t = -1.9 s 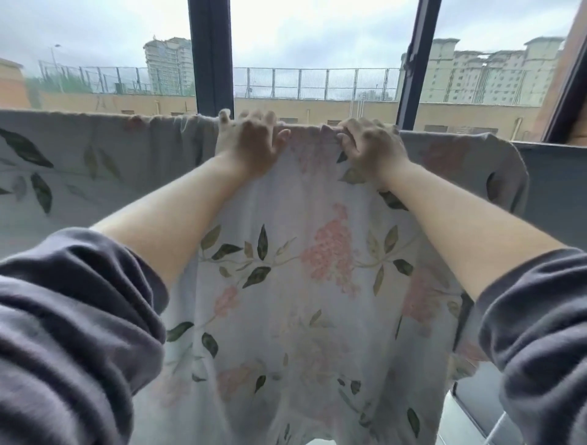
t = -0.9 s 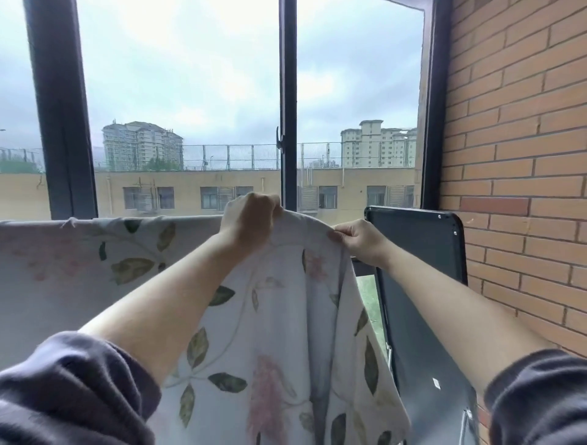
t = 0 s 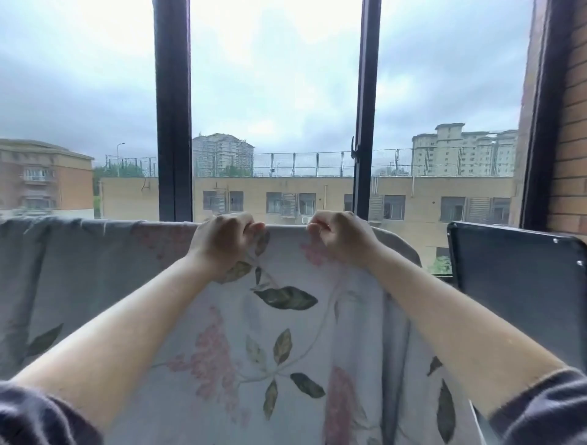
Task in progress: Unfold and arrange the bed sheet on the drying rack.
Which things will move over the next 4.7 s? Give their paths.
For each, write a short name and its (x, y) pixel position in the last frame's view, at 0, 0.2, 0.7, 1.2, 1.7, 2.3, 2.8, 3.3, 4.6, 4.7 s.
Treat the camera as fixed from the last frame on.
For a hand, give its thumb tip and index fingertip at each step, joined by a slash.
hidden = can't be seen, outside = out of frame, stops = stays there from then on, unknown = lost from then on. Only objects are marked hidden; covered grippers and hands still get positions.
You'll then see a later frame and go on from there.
floral bed sheet: (238, 358) (222, 352) (229, 341) (143, 338) (82, 337) (91, 341) (89, 333) (12, 340) outside outside
left hand: (258, 219)/(248, 231) (255, 214)/(248, 225) (258, 203)/(239, 227) (148, 211)/(146, 226) (92, 209)/(87, 229) (95, 208)/(99, 221) (74, 205)/(64, 230) (5, 198)/(11, 220) outside outside
right hand: (312, 223)/(309, 227) (309, 214)/(309, 223) (316, 217)/(316, 228) (217, 211)/(234, 234) (159, 207)/(184, 232) (130, 207)/(161, 239) (131, 206)/(154, 228) (37, 213)/(69, 224) outside/(18, 226) outside

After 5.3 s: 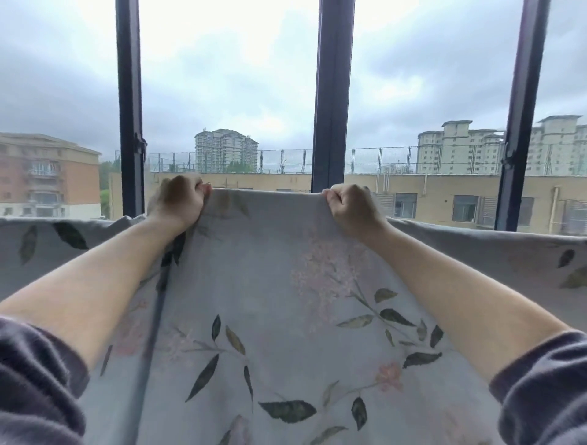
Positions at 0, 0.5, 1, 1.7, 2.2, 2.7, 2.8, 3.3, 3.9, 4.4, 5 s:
floral bed sheet: (316, 339) (310, 343) (295, 351) (274, 352) (268, 346) (266, 348) (265, 346) (250, 342) (229, 315) (246, 355) (225, 372)
left hand: (207, 180)/(201, 190) (185, 198)/(181, 211) (153, 214)/(148, 233) (90, 199)/(86, 211) (92, 209)/(102, 218) (41, 200)/(29, 221) (8, 219)/(18, 220) outside outside outside outside
right hand: (329, 188)/(340, 210) (315, 229)/(314, 241) (214, 215)/(220, 225) (140, 205)/(158, 229) (153, 188)/(168, 201) (127, 211)/(158, 220) (115, 208)/(157, 218) (86, 212)/(121, 226) (84, 176)/(75, 184) (37, 203)/(57, 222) outside

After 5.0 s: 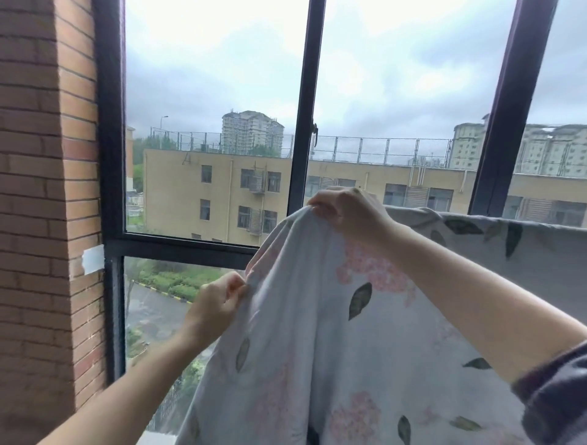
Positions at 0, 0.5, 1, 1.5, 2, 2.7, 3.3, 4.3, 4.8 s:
floral bed sheet: (404, 358) (380, 335) (412, 351) (447, 361) (477, 374) (477, 374) (477, 374) (556, 355) (567, 349)
left hand: (249, 284)/(247, 293) (209, 190)/(203, 198) (297, 215)/(295, 218) (382, 194)/(362, 206) (435, 327)/(428, 298) outside outside outside outside
right hand: (313, 203)/(308, 203) (309, 181)/(320, 198) (337, 189)/(343, 202) (432, 197)/(449, 225) (495, 313)/(484, 286) outside outside outside outside

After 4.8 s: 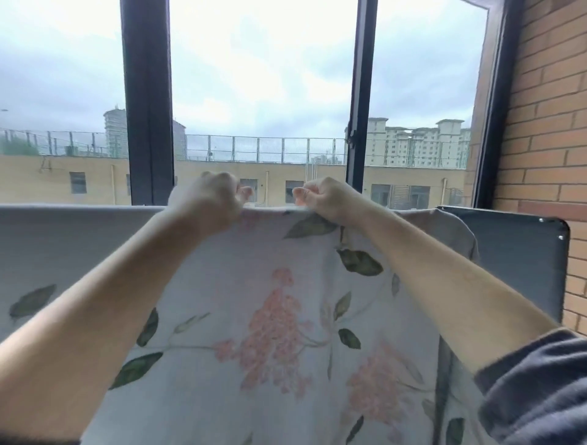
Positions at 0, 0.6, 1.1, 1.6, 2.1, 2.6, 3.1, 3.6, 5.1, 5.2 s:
floral bed sheet: (238, 335) (279, 325) (283, 334) (272, 336) (272, 336) (270, 332) (276, 332) (277, 324) (278, 348) (272, 351)
left hand: (249, 184)/(231, 202) (411, 207)/(395, 216) (418, 206)/(397, 217) (408, 201)/(403, 215) (410, 189)/(401, 202) (417, 199)/(397, 220) (427, 196)/(411, 206) (394, 211)/(381, 220) (426, 215)/(397, 209) (415, 223)/(389, 218)
right hand: (294, 191)/(302, 210) (463, 228)/(448, 225) (492, 221)/(480, 224) (451, 220)/(441, 229) (442, 203)/(441, 220) (434, 200)/(437, 219) (450, 216)/(451, 222) (422, 231)/(417, 232) (459, 246)/(457, 235) (461, 246)/(456, 254)

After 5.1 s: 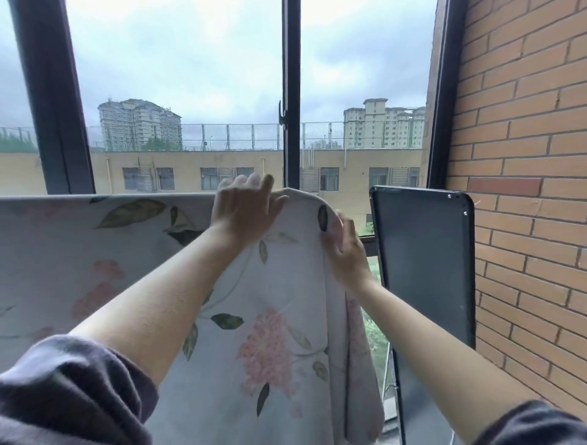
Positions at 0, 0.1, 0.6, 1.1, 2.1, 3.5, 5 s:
floral bed sheet: (206, 335) (200, 338) (210, 333) (208, 330) (220, 326) (163, 343) (239, 407)
left hand: (283, 195)/(260, 190) (273, 204)/(250, 200) (292, 178)/(263, 197) (292, 178)/(263, 198) (286, 180)/(254, 205) outside outside
right hand: (325, 227)/(330, 215) (329, 226)/(331, 235) (345, 217)/(317, 229) (340, 269)/(332, 275) (409, 283)/(406, 297) outside outside

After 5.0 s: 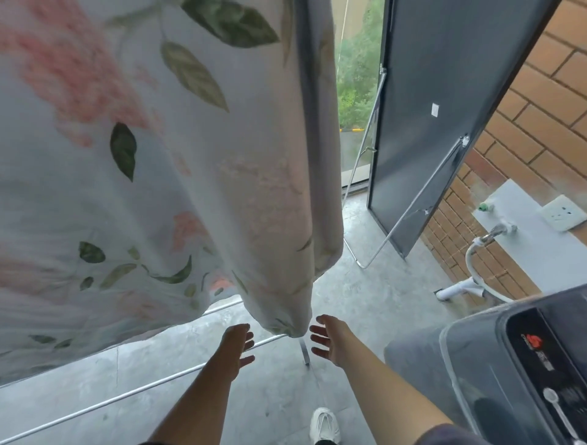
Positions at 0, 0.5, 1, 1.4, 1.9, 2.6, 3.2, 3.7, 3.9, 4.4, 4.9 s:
floral bed sheet: (156, 174) (198, 215) (210, 216) (211, 208) (235, 205) (144, 188) (144, 188) (144, 188) outside outside outside
left hand: (249, 326)/(252, 326) (262, 317)/(266, 318) (255, 312)/(258, 323) (255, 309)/(252, 309) (240, 305)/(235, 314) (238, 304)/(229, 304) outside unknown
right hand: (316, 320)/(313, 321) (305, 320)/(299, 317) (300, 335)/(299, 334) (301, 289)/(314, 275) (381, 272)/(382, 275) (320, 295)/(339, 277) (89, 244)/(110, 202) unknown

